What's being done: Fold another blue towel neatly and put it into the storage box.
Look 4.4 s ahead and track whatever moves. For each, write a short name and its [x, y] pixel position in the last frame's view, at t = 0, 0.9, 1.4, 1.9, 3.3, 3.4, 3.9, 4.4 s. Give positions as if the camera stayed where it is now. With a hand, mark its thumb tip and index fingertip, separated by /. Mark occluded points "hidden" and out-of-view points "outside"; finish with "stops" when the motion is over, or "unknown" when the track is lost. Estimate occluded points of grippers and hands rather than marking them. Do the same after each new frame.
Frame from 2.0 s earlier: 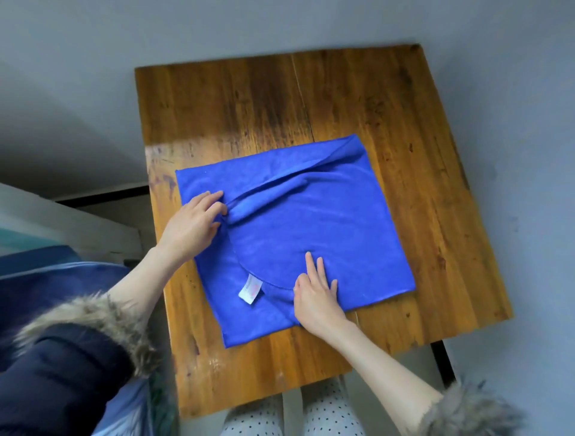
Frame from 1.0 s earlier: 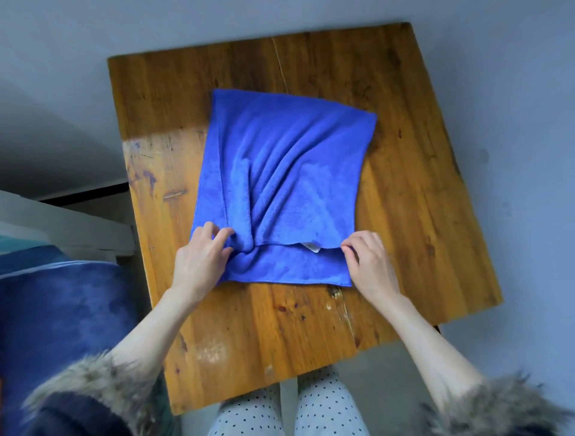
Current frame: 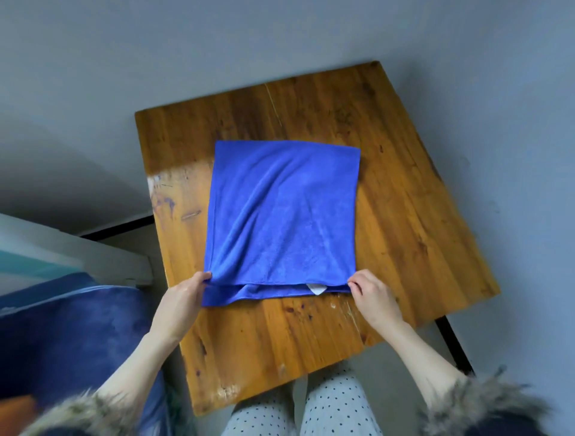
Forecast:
blue towel: [283, 218] [282, 223] [282, 221] [283, 220] [338, 149] [336, 125] [356, 102] [334, 102]
left hand: [201, 285]/[206, 276] [203, 320]/[209, 310] [201, 325]/[207, 317] [210, 323]/[215, 314] outside outside outside outside
right hand: [352, 283]/[351, 285] [363, 302]/[351, 290] [361, 283]/[355, 280] [374, 266]/[369, 263] [537, 24]/outside [536, 10]/outside outside outside

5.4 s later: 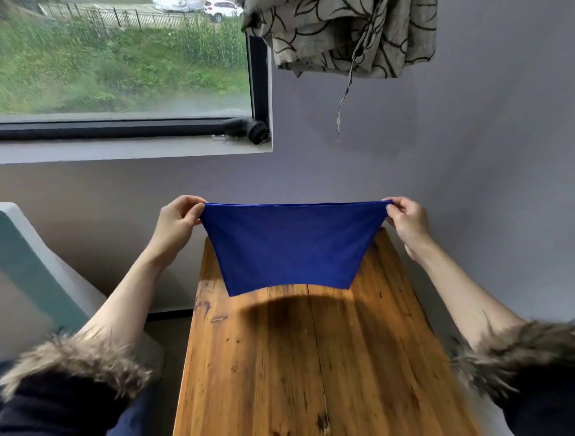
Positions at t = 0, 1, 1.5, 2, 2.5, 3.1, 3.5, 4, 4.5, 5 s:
blue towel: [293, 245] [300, 381] [296, 365] [295, 368] [296, 370] [296, 370] [299, 370] [285, 350] [280, 345] [308, 341]
left hand: [201, 204]/[209, 205] [217, 384]/[226, 388] [227, 331]/[232, 333] [225, 332]/[224, 328] [271, 361]/[268, 341] [253, 391]/[251, 368] [226, 390]/[220, 394] [218, 356]/[215, 358] [224, 339]/[228, 336] [326, 344]/[323, 337]
right hand: [389, 207]/[381, 200] [386, 379]/[377, 376] [362, 328]/[355, 325] [358, 322]/[357, 319] [314, 353]/[315, 332] [330, 384]/[330, 361] [296, 396]/[295, 371] [278, 375]/[280, 352] [290, 364]/[290, 344] [344, 375]/[339, 367]

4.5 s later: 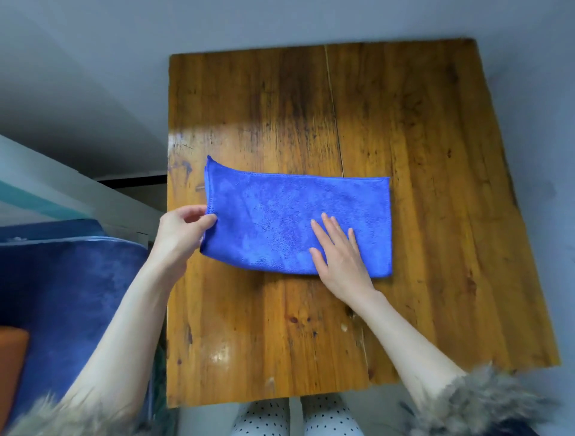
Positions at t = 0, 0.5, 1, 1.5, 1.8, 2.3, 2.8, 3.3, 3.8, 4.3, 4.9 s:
blue towel: [298, 223] [339, 217] [340, 222] [342, 222] [342, 223] [345, 223] [349, 223] [349, 223] [349, 223] [345, 226] [353, 268]
left hand: [214, 215]/[219, 210] [368, 222]/[362, 212] [360, 240]/[362, 220] [381, 243]/[386, 227] [340, 261]/[334, 240] [359, 277]/[359, 253] [327, 226]/[339, 205] [339, 213]/[337, 186] [340, 240]/[339, 215] [287, 216]/[288, 203] [315, 269]/[316, 266]
right hand: [312, 246]/[312, 220] [389, 261]/[380, 250] [381, 181]/[367, 192] [379, 179]/[381, 187] [367, 200]/[377, 208] [381, 197]/[384, 206] [391, 235]/[399, 214] [358, 217]/[365, 192] [366, 232]/[369, 207] [387, 227]/[394, 228] [386, 251]/[386, 258]

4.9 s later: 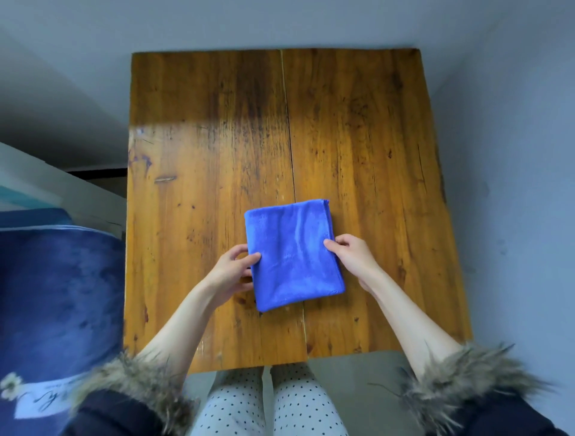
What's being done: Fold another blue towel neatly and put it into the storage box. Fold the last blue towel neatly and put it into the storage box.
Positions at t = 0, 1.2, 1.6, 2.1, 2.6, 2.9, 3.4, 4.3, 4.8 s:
blue towel: [294, 254] outside outside outside outside outside outside outside hidden
left hand: [260, 255]/[261, 253] outside outside outside outside outside outside outside unknown
right hand: [324, 240]/[325, 246] outside outside outside outside outside outside outside unknown

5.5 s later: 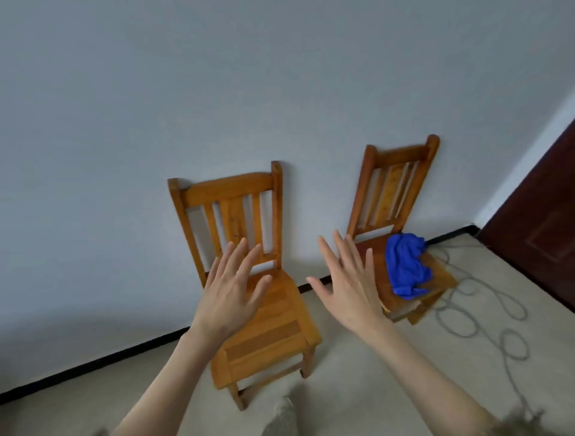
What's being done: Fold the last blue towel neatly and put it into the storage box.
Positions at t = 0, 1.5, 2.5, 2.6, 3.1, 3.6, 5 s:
blue towel: [407, 264] [407, 264] [412, 217] [415, 206] [370, 172] [233, 259] outside
left hand: [271, 274]/[262, 240] [404, 282]/[399, 277] [411, 188]/[408, 189] [416, 170]/[412, 173] [374, 119]/[379, 118] [109, 247]/[117, 226] unknown
right hand: [308, 277]/[321, 239] [422, 286]/[418, 278] [425, 195]/[427, 195] [425, 185]/[426, 183] [383, 140]/[381, 143] [242, 162]/[240, 175] outside

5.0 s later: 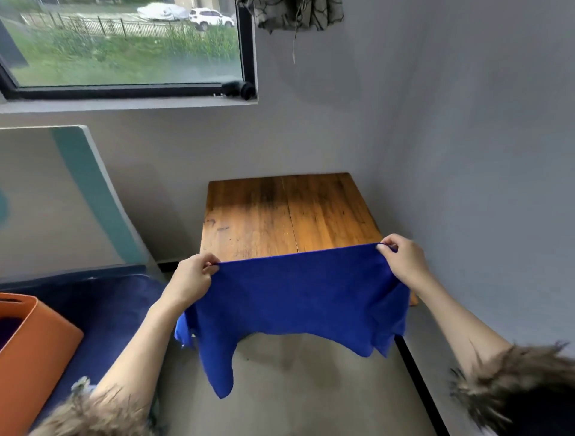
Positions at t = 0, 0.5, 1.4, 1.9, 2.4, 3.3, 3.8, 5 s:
blue towel: [296, 297] [300, 249] [291, 255] [267, 242] [273, 252] [279, 250] [296, 250] [328, 241]
left hand: [211, 263]/[219, 264] [231, 207]/[240, 208] [217, 241]/[204, 231] [198, 216]/[199, 216] [243, 249]/[242, 229] [319, 250]/[321, 242] [335, 247]/[335, 241] [384, 245]/[400, 243]
right hand: [379, 243]/[379, 249] [347, 201]/[349, 205] [268, 255]/[275, 236] [259, 257]/[266, 236] [264, 241]/[275, 225] [356, 247]/[356, 246] [374, 225]/[380, 221] [403, 265]/[402, 262]

